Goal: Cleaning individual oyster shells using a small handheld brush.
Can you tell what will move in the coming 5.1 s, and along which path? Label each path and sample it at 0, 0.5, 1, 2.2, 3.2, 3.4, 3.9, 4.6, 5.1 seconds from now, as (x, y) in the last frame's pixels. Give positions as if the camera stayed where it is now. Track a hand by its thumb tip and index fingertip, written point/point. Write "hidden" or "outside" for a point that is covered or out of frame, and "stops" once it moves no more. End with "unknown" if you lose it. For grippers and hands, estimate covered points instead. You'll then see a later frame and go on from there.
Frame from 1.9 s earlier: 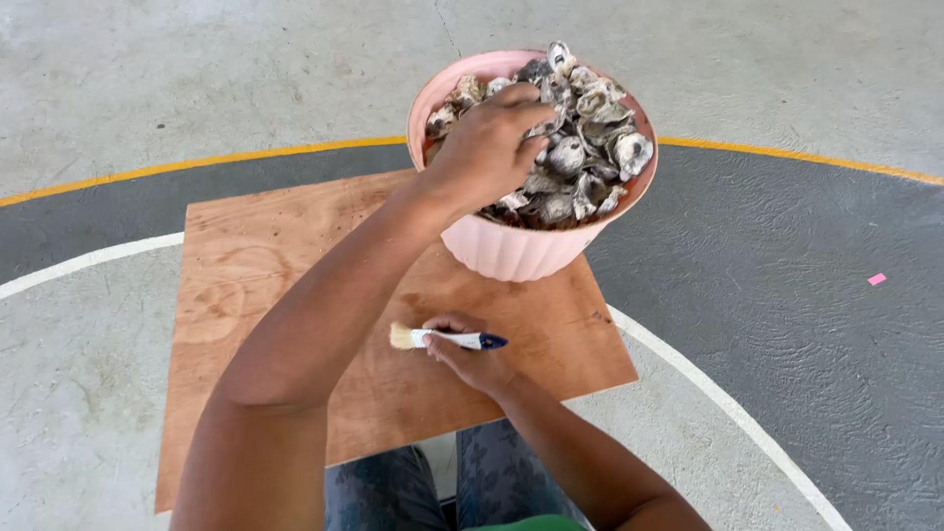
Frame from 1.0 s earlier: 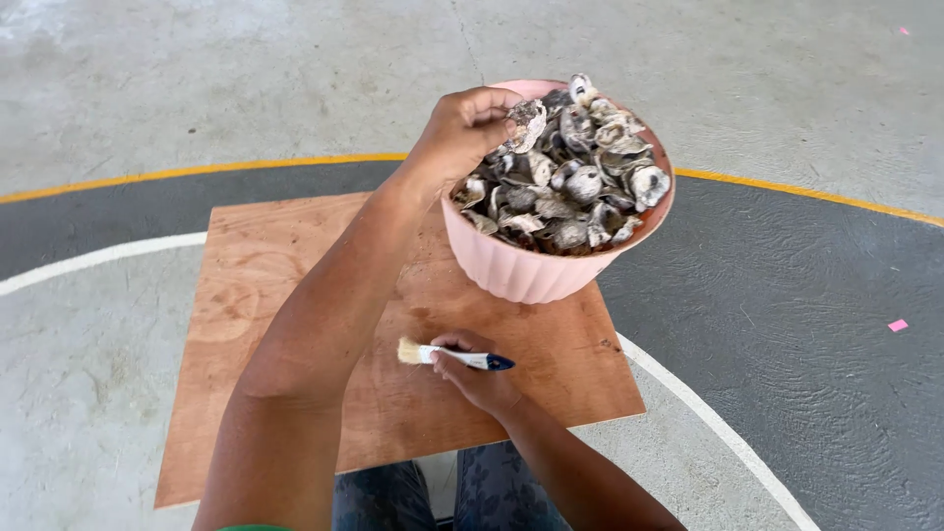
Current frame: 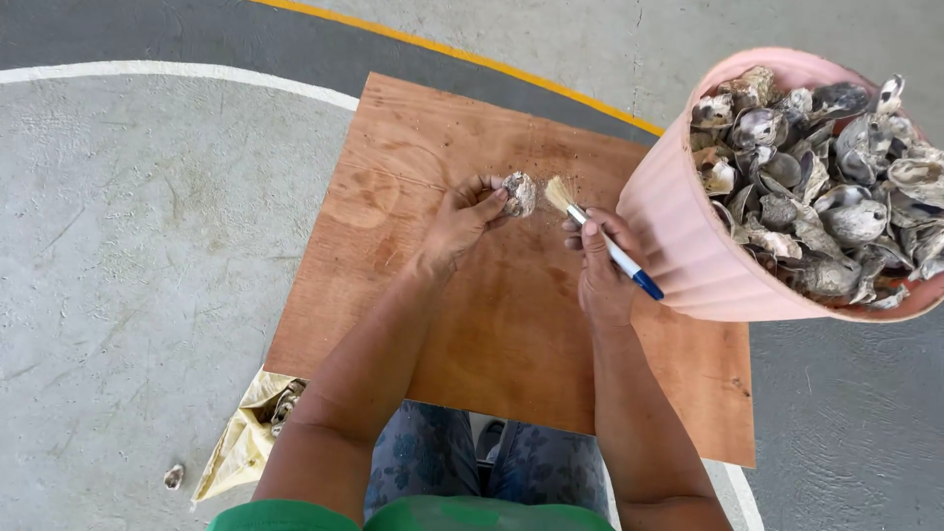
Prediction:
small brush with white and blue handle: (605, 240) (584, 248) (599, 248) (576, 253) (575, 255) (566, 262) (569, 257) (604, 250) (600, 248)
left hand: (503, 191)/(505, 186) (514, 199)/(524, 191) (511, 200)/(520, 189) (512, 205)/(521, 193) (504, 205)/(513, 195) (501, 203)/(510, 193) (502, 205)/(510, 195) (500, 199)/(506, 194) (513, 206)/(519, 188)
right hand: (590, 226)/(586, 214) (560, 233)/(563, 223) (574, 231)/(577, 222) (554, 242)/(552, 234) (549, 244)/(545, 233) (537, 255)/(535, 252) (543, 250)/(539, 247) (580, 235)/(576, 232) (575, 235)/(579, 227)

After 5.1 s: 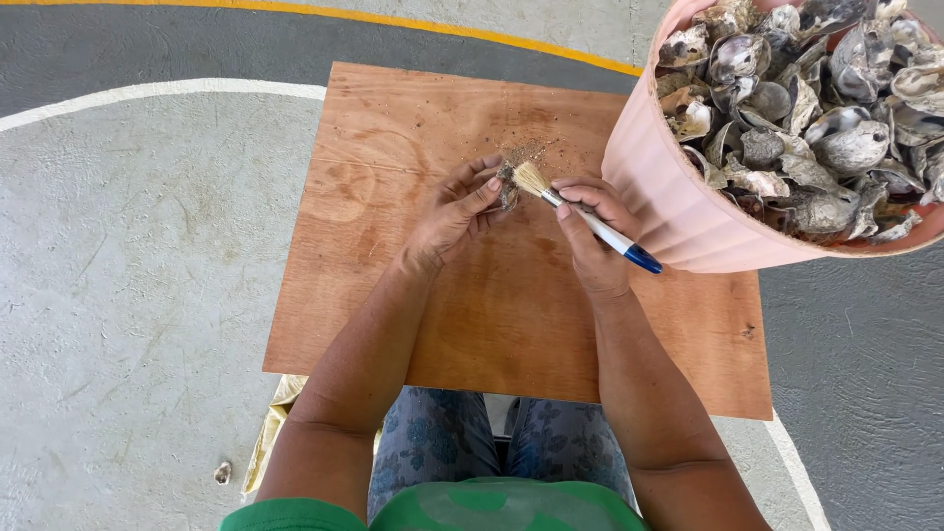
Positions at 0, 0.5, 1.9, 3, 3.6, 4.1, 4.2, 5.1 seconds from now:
small brush with white and blue handle: (587, 217) (600, 217) (589, 220) (588, 218) (567, 232) (585, 219) (569, 233) (572, 234)
right hand: (559, 206)/(562, 197) (572, 203)/(569, 195) (562, 209)/(557, 202) (558, 207)/(555, 201) (535, 225)/(531, 224) (556, 209)/(553, 204) (535, 226)/(533, 223) (537, 227)/(535, 223)

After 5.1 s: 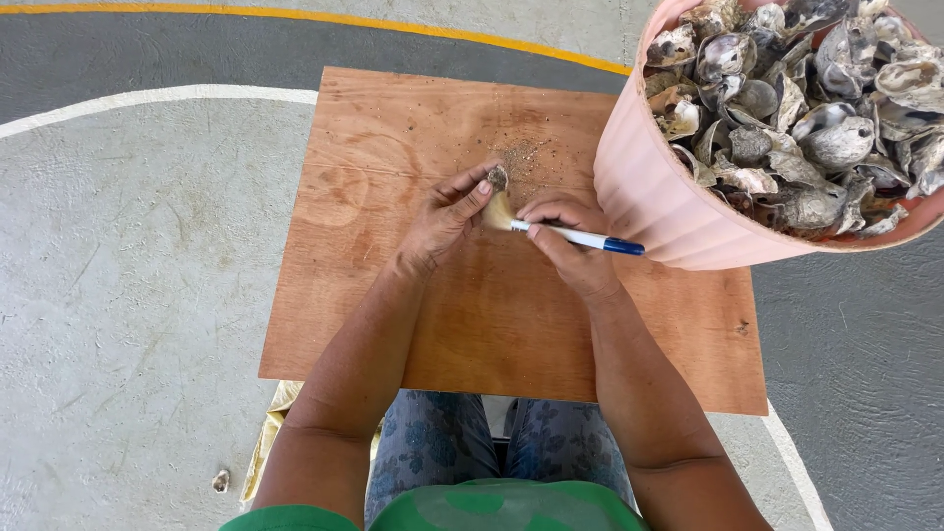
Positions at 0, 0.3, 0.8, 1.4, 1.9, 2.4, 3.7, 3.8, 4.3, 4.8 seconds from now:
small brush with white and blue handle: (563, 233) (591, 219) (587, 218) (577, 218) (582, 219) (588, 220) (543, 229) (539, 230) (538, 238) (538, 240)
left hand: (486, 191)/(496, 167) (483, 186)/(495, 162) (480, 185)/(496, 163) (482, 187)/(497, 165) (483, 185)/(501, 163) (485, 187)/(497, 163) (468, 170)/(497, 169) (477, 176)/(500, 171) (486, 189)/(499, 174) (484, 187)/(499, 174)
right hand: (529, 227)/(526, 224) (565, 206)/(559, 198) (560, 204)/(558, 197) (550, 203)/(545, 196) (555, 204)/(551, 199) (561, 206)/(559, 199) (517, 220)/(518, 209) (510, 223)/(512, 215) (502, 230)/(503, 227) (504, 237)/(505, 230)

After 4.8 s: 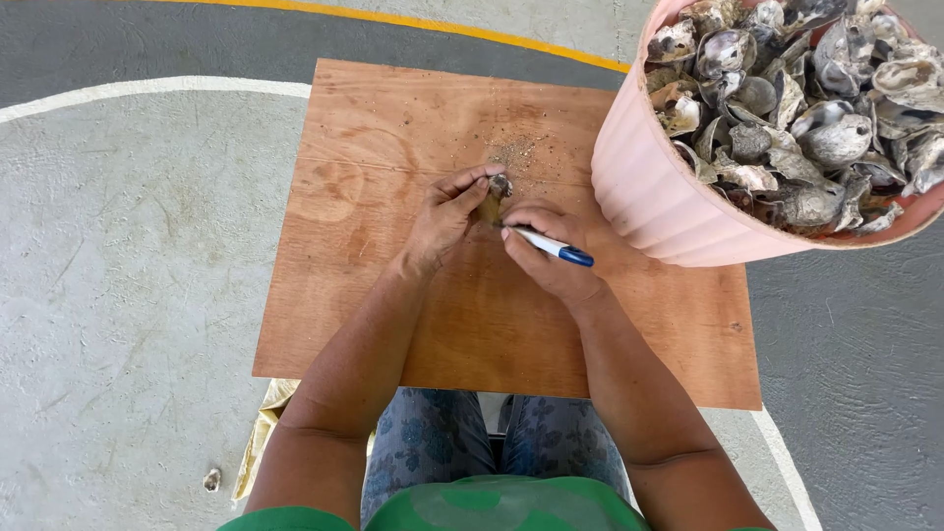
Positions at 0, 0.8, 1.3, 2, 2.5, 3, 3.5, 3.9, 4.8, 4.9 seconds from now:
small brush with white and blue handle: (537, 237) (547, 228) (538, 234) (564, 224) (558, 222) (553, 225) (588, 204) (581, 202) (577, 219) (570, 216)
left hand: (483, 184)/(498, 171) (485, 183)/(499, 172) (482, 185)/(492, 172) (483, 179)/(497, 166) (484, 181)/(495, 169) (487, 181)/(499, 170) (472, 168)/(490, 159) (470, 178)/(490, 161) (485, 180)/(500, 166) (489, 183)/(505, 168)
right hand: (503, 234)/(504, 227) (517, 221)/(517, 213) (512, 229)/(510, 224) (535, 214)/(534, 204) (528, 212)/(529, 203) (523, 215)/(521, 209) (559, 195)/(554, 185) (552, 197)/(549, 185) (545, 212)/(542, 205) (540, 206)/(540, 198)

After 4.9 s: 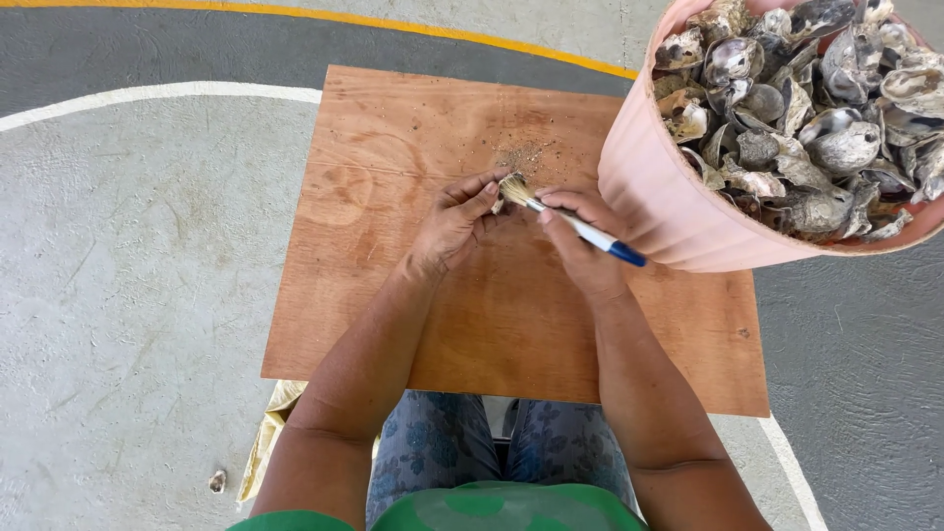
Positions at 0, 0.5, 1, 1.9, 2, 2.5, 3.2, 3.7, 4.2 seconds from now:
small brush with white and blue handle: (572, 221) (580, 217) (578, 218) (566, 232) (579, 222) (575, 219) (569, 221) (580, 225) (598, 291)
small gray and white oyster shell: (507, 192) (504, 191) (502, 190) (506, 191) (503, 190) (502, 188) (505, 191) (514, 199) (521, 267)
left hand: (491, 187)/(507, 173) (487, 186)/(503, 170) (488, 187)/(503, 171) (488, 186)/(504, 171) (487, 184)/(502, 171) (485, 184)/(500, 169) (489, 185)/(503, 171) (498, 194)/(513, 177) (510, 264)/(527, 249)
right hand: (543, 211)/(542, 203) (552, 206)/(548, 199) (552, 206)/(548, 198) (530, 227)/(529, 227) (548, 211)/(546, 204) (546, 208)/(543, 202) (541, 207)/(537, 201) (549, 216)/(545, 213) (565, 284)/(565, 275)

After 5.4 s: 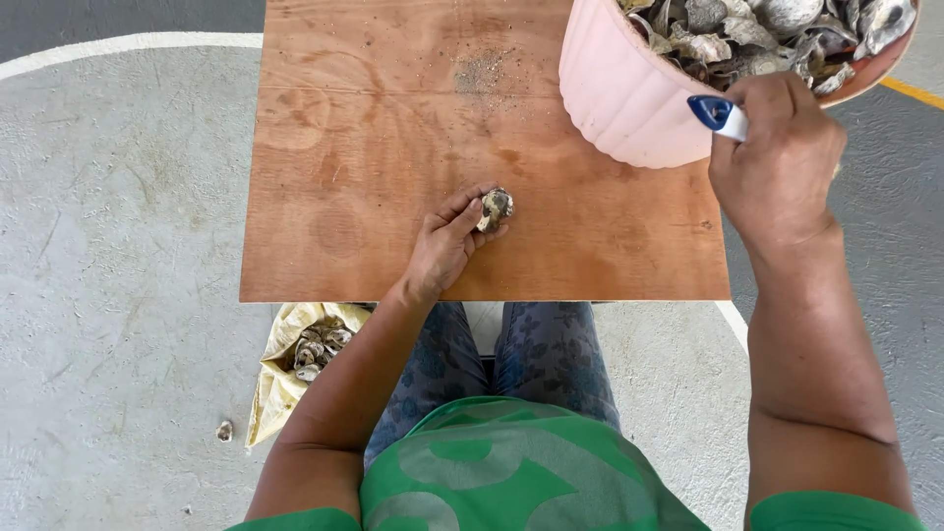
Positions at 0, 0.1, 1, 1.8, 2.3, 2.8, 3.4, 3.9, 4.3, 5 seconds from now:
small brush with white and blue handle: (755, 136) (755, 141) (748, 255) (555, 227) (550, 242) (762, 350) (688, 320) (683, 306) (683, 338) (703, 398)
small gray and white oyster shell: (494, 209) (495, 213) (497, 199) (496, 195) (499, 196) (365, 298) (327, 300) (333, 298) (331, 309) (338, 335)
pink bucket of oyster shells: (735, 41) (733, 43) (707, 105) (706, 121) (706, 121) (706, 121) (706, 121) (714, 138) (722, 176) (747, 238)
plywood tabletop: (479, 130) (479, 130) (479, 130) (479, 130) (479, 130) (479, 130) (491, 98) (491, 91) (498, 96) (495, 144)
left hand: (476, 203)/(494, 190) (475, 200)/(495, 188) (479, 191)/(497, 180) (476, 188)/(495, 175) (481, 192)/(496, 177) (380, 313)/(378, 310) (312, 284)/(328, 269) (316, 272)/(332, 268) (320, 283)/(334, 280) (327, 309)/(344, 311)
right hand: (741, 103)/(744, 115) (743, 92)/(745, 117) (694, 224)/(714, 213) (531, 228)/(535, 205) (524, 237)/(526, 224) (735, 325)/(719, 337) (708, 263)/(667, 273) (701, 261)/(692, 264) (702, 287)/(694, 292) (716, 365)/(696, 362)

